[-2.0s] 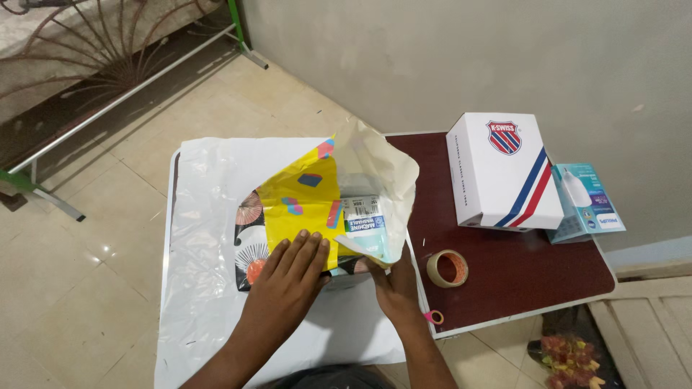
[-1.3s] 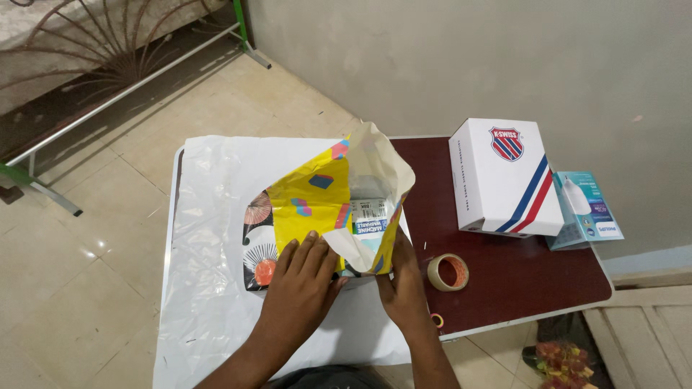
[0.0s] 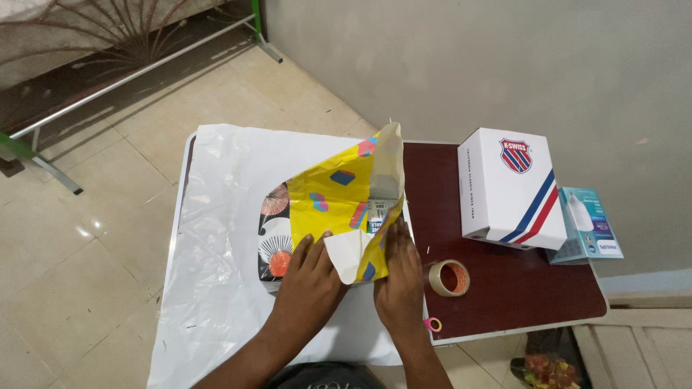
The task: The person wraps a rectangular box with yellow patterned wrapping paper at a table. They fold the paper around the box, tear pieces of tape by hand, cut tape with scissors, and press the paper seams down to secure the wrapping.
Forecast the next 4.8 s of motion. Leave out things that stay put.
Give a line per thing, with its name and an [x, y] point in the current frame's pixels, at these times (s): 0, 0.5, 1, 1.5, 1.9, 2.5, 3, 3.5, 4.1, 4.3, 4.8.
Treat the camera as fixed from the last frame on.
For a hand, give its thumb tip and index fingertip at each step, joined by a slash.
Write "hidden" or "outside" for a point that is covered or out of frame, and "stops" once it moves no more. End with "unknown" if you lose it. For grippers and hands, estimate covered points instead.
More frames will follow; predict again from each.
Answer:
left hand: [345, 279]/[344, 247] [350, 280]/[357, 255] [353, 281]/[351, 256] [339, 289]/[309, 254] [333, 264]/[315, 234] [320, 252]/[312, 226] [326, 255]/[306, 239] [323, 244]/[310, 252] [326, 241]/[309, 248] [328, 214]/[312, 210] [367, 149]/[384, 137]
right hand: [382, 260]/[394, 229] [370, 271]/[384, 224] [372, 267]/[384, 221] [359, 268]/[383, 223] [357, 269]/[382, 223] [352, 277]/[370, 230] [358, 272]/[363, 234] [357, 276]/[361, 239] stops

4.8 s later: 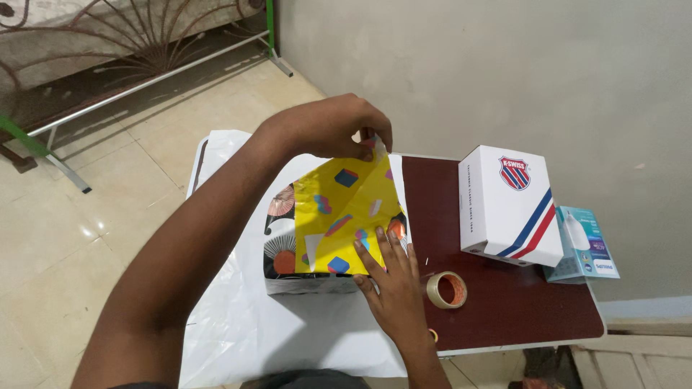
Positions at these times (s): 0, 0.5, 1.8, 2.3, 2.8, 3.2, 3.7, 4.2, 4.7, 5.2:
yellow patterned wrapping paper: [344, 211] [345, 210] [350, 213] [349, 210] [346, 211] [346, 210] [344, 193] [343, 209] stops
left hand: [370, 158]/[387, 147] [378, 145]/[385, 142] [399, 184]/[376, 147] [377, 155]/[369, 147] [370, 158]/[368, 148] [372, 155]/[368, 141] [363, 290]/[381, 246] [325, 268]/[344, 258] [327, 265]/[349, 253] [332, 277]/[329, 239]
right hand: [354, 276]/[357, 243] [354, 278]/[358, 244] [362, 269]/[360, 239] [370, 270]/[366, 239] [394, 198]/[383, 187] [384, 195]/[379, 194] [388, 201]/[384, 202] [386, 199]/[383, 196] [412, 205]/[415, 183] [391, 253]/[392, 243]

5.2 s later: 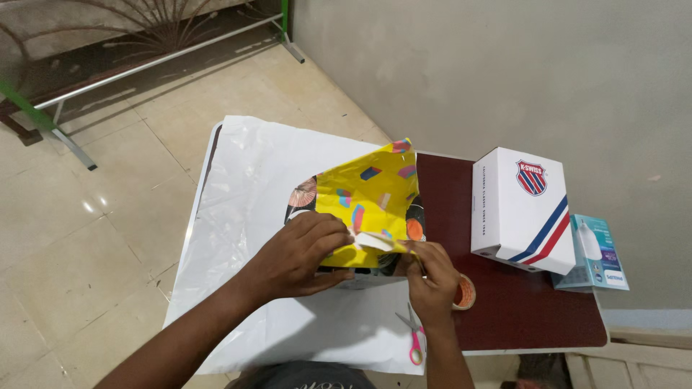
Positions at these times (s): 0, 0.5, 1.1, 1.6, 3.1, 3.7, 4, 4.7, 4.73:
yellow patterned wrapping paper: [364, 205] [367, 201] [362, 193] [363, 195] [374, 206] [372, 200] [374, 200] stops
left hand: [349, 275]/[349, 237] [339, 260]/[340, 243] [298, 236]/[298, 228] [317, 257]/[326, 230] [334, 201]/[335, 197] [341, 217]/[341, 190] [339, 228]/[343, 193] [342, 218]/[346, 198] [343, 214]/[345, 198]
right hand: [406, 254]/[408, 243] [438, 248]/[430, 236] [446, 260]/[434, 253] [424, 288]/[474, 285] [338, 286]/[346, 255] [357, 274]/[341, 250] [360, 269]/[346, 249] [360, 282]/[348, 250] [359, 282]/[348, 250]

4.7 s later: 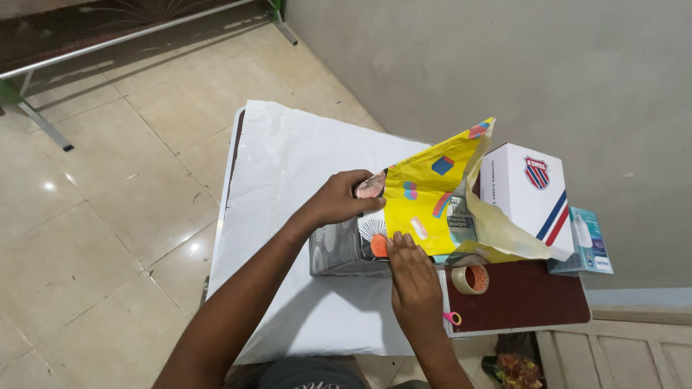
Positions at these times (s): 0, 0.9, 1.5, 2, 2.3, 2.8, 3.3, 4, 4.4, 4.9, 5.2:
roll of clear tape: [470, 279] [470, 279] [470, 279] [470, 279] [470, 279] [473, 276] [456, 293] [421, 331] [415, 335] [409, 334] [405, 334]
left hand: [382, 206]/[378, 190] [387, 191]/[380, 176] [383, 188]/[374, 171] [300, 211]/[286, 196] [280, 302]/[267, 298] [363, 357]/[352, 339] [407, 332]/[400, 319] [409, 350]/[399, 345] [407, 355]/[396, 352] [404, 355]/[393, 349] [400, 354]/[391, 345]
right hand: [399, 270]/[392, 240] [391, 269]/[383, 238] [381, 265]/[386, 237] [419, 316]/[426, 306] [459, 306]/[467, 294] [441, 284]/[457, 272] [439, 306]/[437, 301] [414, 334]/[410, 306] [408, 332]/[402, 323] stops

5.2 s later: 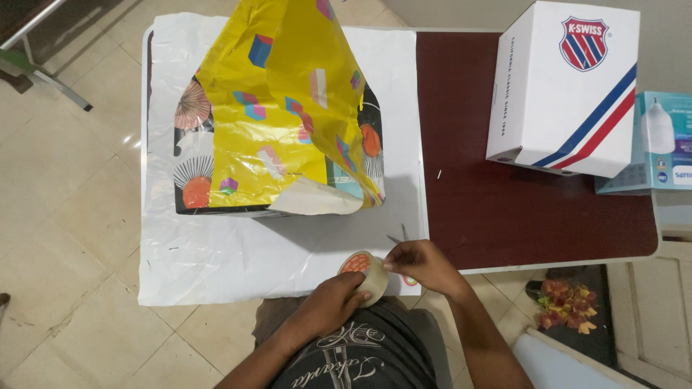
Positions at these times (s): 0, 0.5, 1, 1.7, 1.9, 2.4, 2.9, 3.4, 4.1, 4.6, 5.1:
roll of clear tape: [363, 278] [364, 281] [358, 281] [348, 283] stops
pink-handled scissors: [405, 246] [405, 246] [405, 246] [405, 246] [405, 246] [405, 246] [405, 246] [405, 246] [410, 258] [416, 262] [403, 297]
left hand: [368, 296]/[362, 286] [363, 293]/[360, 281] [349, 296]/[348, 290] [379, 273]/[378, 235] [380, 276]/[382, 242] [375, 266]/[381, 240] [374, 266]/[381, 241] [374, 267]/[381, 240] [368, 271]/[377, 243] stops
right hand: [388, 268]/[388, 264] [382, 260]/[384, 260] [384, 258]/[379, 252] [365, 250]/[367, 253] [369, 249]/[370, 252] [371, 255]/[375, 252] [369, 253]/[375, 254] [386, 247]/[383, 239] [408, 283]/[415, 248] [404, 278]/[413, 257] [382, 324]/[378, 298]

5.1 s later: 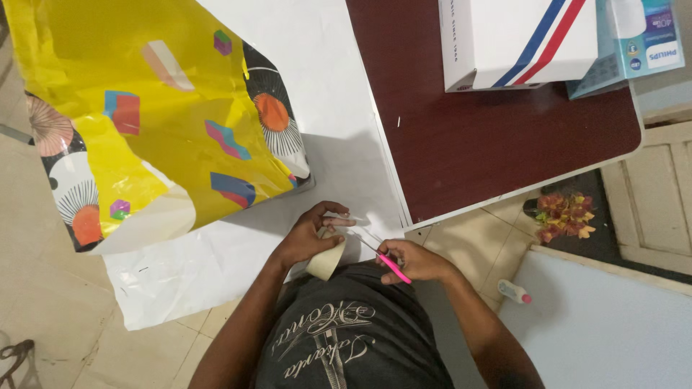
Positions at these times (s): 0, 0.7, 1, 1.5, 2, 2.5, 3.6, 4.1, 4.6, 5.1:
pink-handled scissors: [384, 258] [374, 247] [373, 247] [373, 248] [372, 247] [374, 248] [375, 248] [374, 247] [372, 246] [369, 243]
right hand: [377, 285]/[370, 260] [371, 276]/[370, 253] [369, 278]/[370, 254] [369, 276]/[372, 255] [369, 274]/[371, 256] [370, 275]/[372, 256] [369, 274]/[370, 257] [371, 274]/[369, 255] [367, 273]/[369, 256] [364, 268]/[368, 255]

